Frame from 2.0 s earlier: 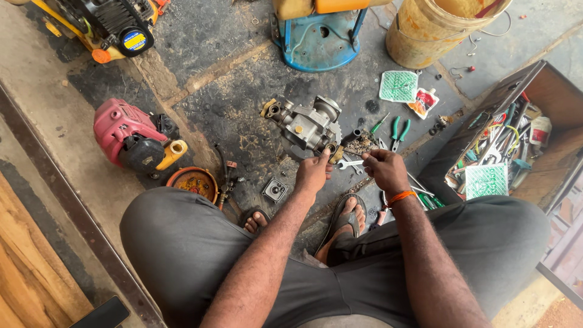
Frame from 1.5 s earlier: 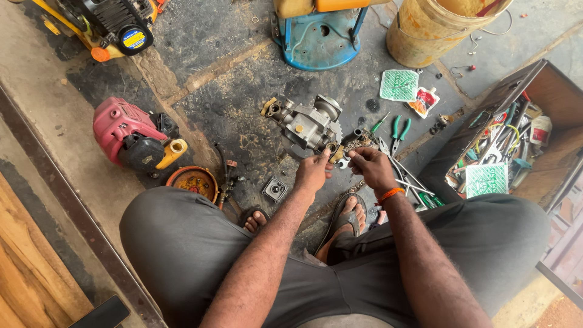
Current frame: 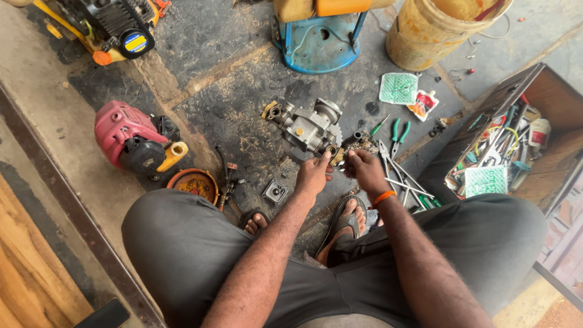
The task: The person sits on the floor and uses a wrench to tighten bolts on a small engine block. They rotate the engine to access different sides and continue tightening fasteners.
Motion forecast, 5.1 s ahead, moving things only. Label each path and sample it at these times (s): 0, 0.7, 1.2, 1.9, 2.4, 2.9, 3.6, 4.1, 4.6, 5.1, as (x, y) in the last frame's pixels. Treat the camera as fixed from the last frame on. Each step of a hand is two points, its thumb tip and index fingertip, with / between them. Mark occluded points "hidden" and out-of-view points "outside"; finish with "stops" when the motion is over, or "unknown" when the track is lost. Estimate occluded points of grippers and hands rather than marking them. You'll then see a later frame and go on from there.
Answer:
long steel bolt: (344, 158) hidden hidden hidden hidden (344, 168) (344, 169) (345, 168) hidden hidden
left hand: (328, 154)/(330, 168) (284, 121)/(266, 111) (287, 124)/(272, 120) (292, 131)/(277, 124) (296, 133)/(281, 126) (297, 132)/(282, 125) (289, 126)/(274, 123) (288, 124)/(272, 120) (250, 107)/(234, 103) (249, 104)/(235, 102)

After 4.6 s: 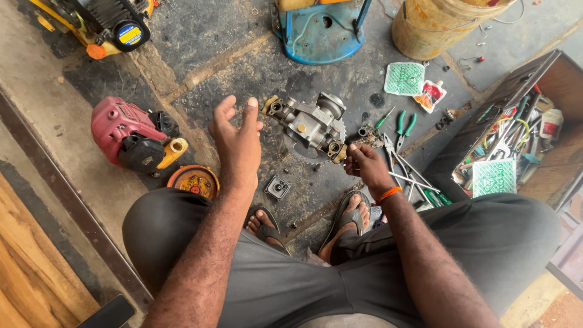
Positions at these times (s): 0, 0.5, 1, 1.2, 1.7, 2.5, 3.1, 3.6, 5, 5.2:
left hand: (250, 102)/(233, 98) (249, 100)/(235, 97) (250, 102)/(242, 99) (253, 101)/(246, 99) (256, 102)/(249, 99) (260, 104)/(253, 101) (261, 103)/(254, 101) (262, 104)/(256, 102) (273, 109)/(267, 108) (270, 105)/(262, 103)

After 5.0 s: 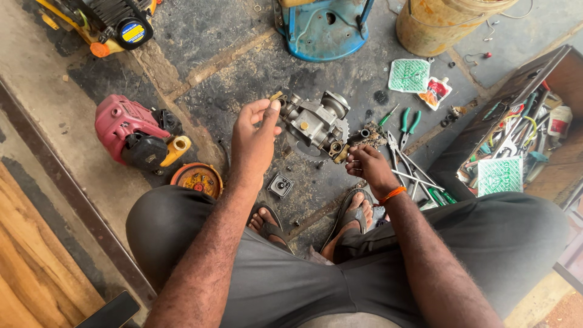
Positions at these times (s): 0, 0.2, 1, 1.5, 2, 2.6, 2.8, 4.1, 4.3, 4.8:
left hand: (275, 106)/(270, 105) (273, 103)/(264, 101) (258, 98)/(243, 95) (258, 98)/(245, 96) (260, 99)/(248, 98) (263, 99)/(251, 98) (265, 101)/(254, 99) (103, 174)/(107, 173) (77, 219)/(84, 216) (270, 138)/(246, 111)
right hand: (356, 150)/(352, 154) (354, 146)/(349, 157) (354, 148)/(350, 155) (353, 146)/(350, 155) (354, 150)/(351, 154) (353, 147)/(351, 155) (352, 145)/(347, 151) (349, 171)/(352, 165) (356, 171)/(356, 164) (396, 148)/(397, 148)

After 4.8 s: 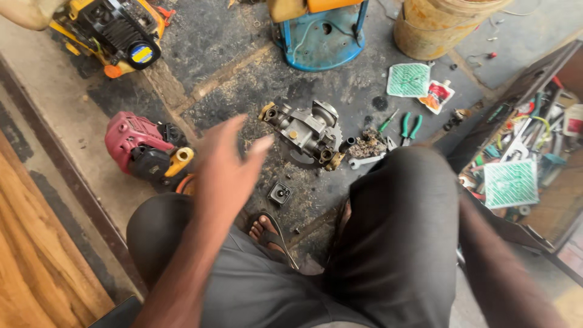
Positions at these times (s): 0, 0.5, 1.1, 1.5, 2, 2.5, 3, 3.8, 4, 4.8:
grey metal engine block with brass fittings: (302, 131) (312, 129) (313, 134) (311, 134) (313, 134) stops
small dark steel wrench: (354, 191) (354, 191) (346, 187) (345, 184) (339, 189) (350, 194) (348, 183) (355, 184) (348, 195) (340, 189)
left hand: (261, 147)/(238, 123) (332, 138)/(304, 102) (331, 141)/(303, 111) (327, 142)/(304, 112) stops
right hand: (401, 154)/(402, 154) (436, 123)/(423, 134) (357, 180)/(348, 186) (356, 173)/(348, 182) (350, 172)/(340, 179) (359, 179)/(348, 185) (350, 183)/(357, 176) (354, 166)/(344, 176) (350, 185)/(346, 188) (344, 179)/(346, 183)

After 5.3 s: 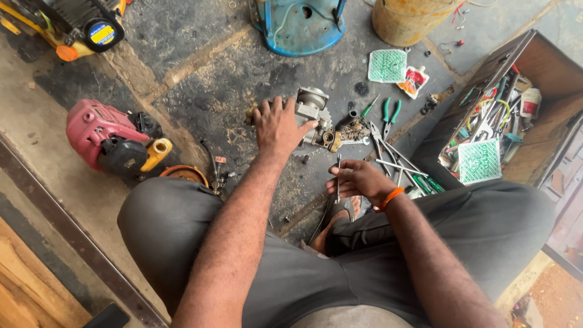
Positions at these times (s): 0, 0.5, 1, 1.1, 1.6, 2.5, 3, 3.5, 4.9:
small dark steel wrench: (339, 178) (337, 168) (334, 170) (335, 174) (350, 171) (340, 164) (336, 165) (340, 172) (338, 168)
right hand: (337, 169)/(333, 173) (330, 168)/(333, 169) (325, 170)/(332, 164) (333, 160)/(331, 163) (350, 166)/(340, 171) (334, 169)/(341, 163) (331, 162)/(332, 167) (335, 174)/(339, 167) (330, 171)/(336, 162)

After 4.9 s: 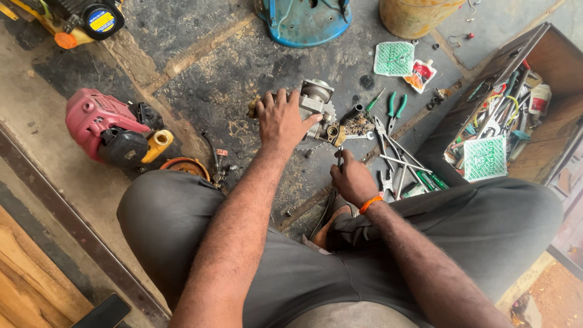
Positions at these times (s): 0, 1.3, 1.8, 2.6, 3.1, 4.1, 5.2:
small dark steel wrench: (341, 162) (358, 140) (355, 145) (360, 138) (363, 141) (347, 146) (345, 146)
right hand: (333, 166)/(339, 156) (361, 144)/(362, 139) (357, 153)/(358, 145) (358, 139)/(363, 135) (357, 142)/(361, 139) (343, 149)/(346, 146) (341, 142)/(346, 147)

